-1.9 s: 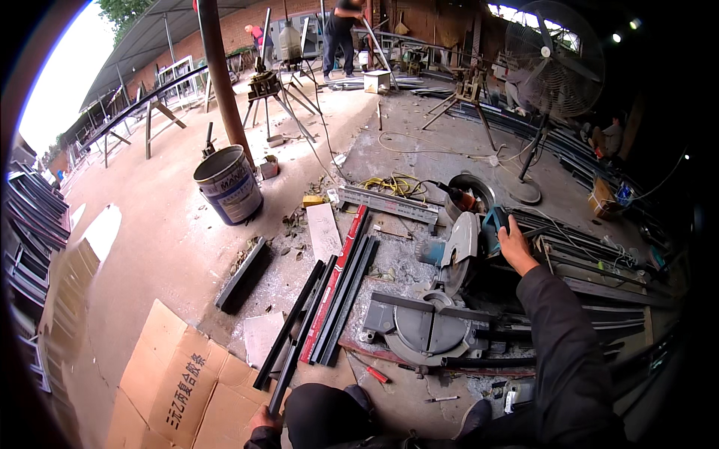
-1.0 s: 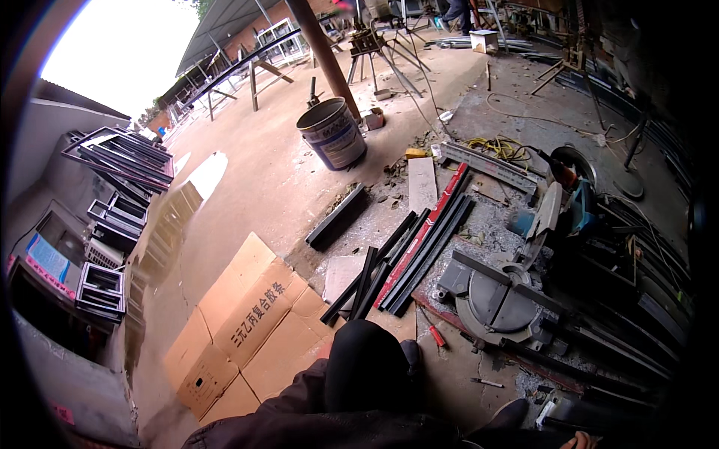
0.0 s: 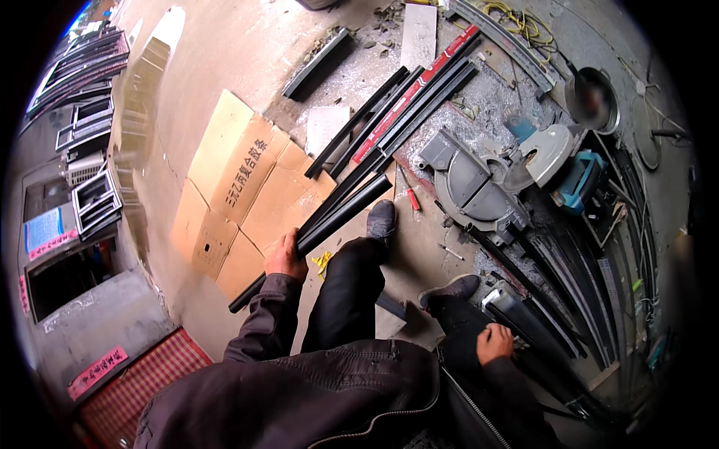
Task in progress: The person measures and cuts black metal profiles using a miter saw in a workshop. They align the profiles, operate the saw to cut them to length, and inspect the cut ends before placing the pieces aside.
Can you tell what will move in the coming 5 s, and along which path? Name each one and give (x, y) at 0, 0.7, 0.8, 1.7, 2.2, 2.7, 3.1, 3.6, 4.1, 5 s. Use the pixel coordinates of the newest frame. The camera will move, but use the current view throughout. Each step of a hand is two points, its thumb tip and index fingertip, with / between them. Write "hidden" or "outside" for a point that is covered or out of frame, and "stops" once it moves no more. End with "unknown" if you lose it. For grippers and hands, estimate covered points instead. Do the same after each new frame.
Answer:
black metal profile with mitered tip: (320, 213) (195, 255) (172, 247) (115, 105) (92, 79) (97, 46) (117, 8) outside hidden hidden
black metal profile: (315, 238) (189, 285) (168, 278) (113, 129) (90, 93) (94, 58) (113, 18) outside hidden hidden
left hand: (298, 253)/(295, 229) (211, 286)/(208, 252) (187, 276)/(183, 245) (87, 151)/(88, 149) (66, 102)/(71, 104) (68, 71)/(76, 71) (89, 29)/(95, 30) unknown
right hand: (486, 330)/(487, 325) (193, 295)/(157, 241) (168, 264)/(146, 226) (120, 98)/(131, 94) (82, 62)/(89, 61) (70, 58)/(77, 62) (101, 10)/(109, 14) outside unknown

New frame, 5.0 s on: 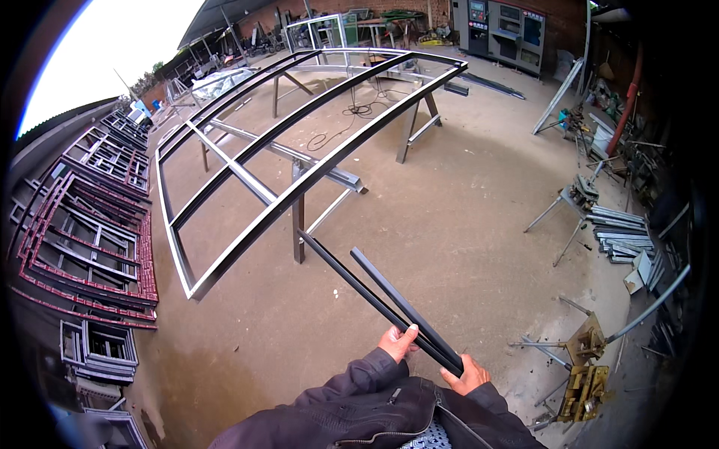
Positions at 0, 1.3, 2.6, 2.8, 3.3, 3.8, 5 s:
black metal profile with mitered tip: (380, 305) (439, 105) (444, 61) (443, 60) (437, 66) (436, 69) (437, 74)
black metal profile: (409, 311) (512, 166) (523, 115) (522, 122) (522, 118) (508, 86) (500, 87)
left hand: (414, 325)/(416, 328) (433, 96)/(438, 101) (441, 55)/(444, 60) (439, 54)/(442, 59) (435, 62)/(437, 67) (436, 67)/(438, 72) (435, 70)/(437, 75)
right hand: (444, 372)/(459, 360) (520, 191)/(524, 194) (528, 126)/(530, 127) (530, 130)/(532, 132) (531, 126)/(534, 129) (519, 92)/(520, 92) (512, 88)/(513, 89)

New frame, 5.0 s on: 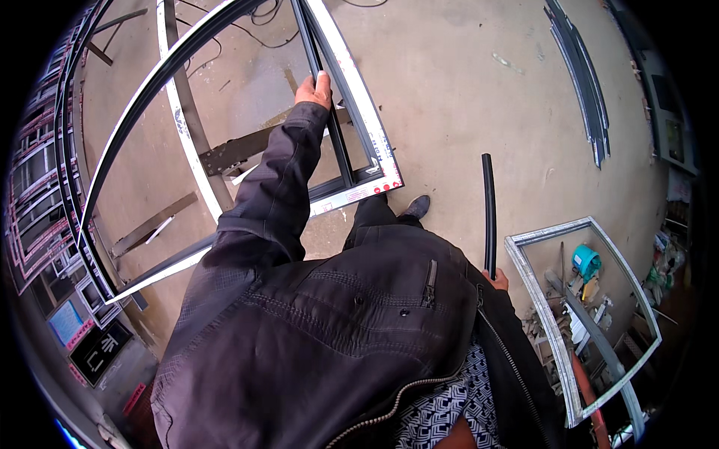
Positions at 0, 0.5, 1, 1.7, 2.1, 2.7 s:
black metal profile with mitered tip: (322, 88) (312, 98) (327, 93) (330, 97) (328, 92) (324, 83)
black metal profile: (491, 218) (489, 216) (486, 215) (481, 212) (478, 206) (482, 204)
left hand: (324, 72)/(326, 84) (314, 74)/(318, 86) (324, 71)/(323, 82) (326, 69)/(321, 87) (328, 79)/(326, 92) (332, 85)/(325, 102)

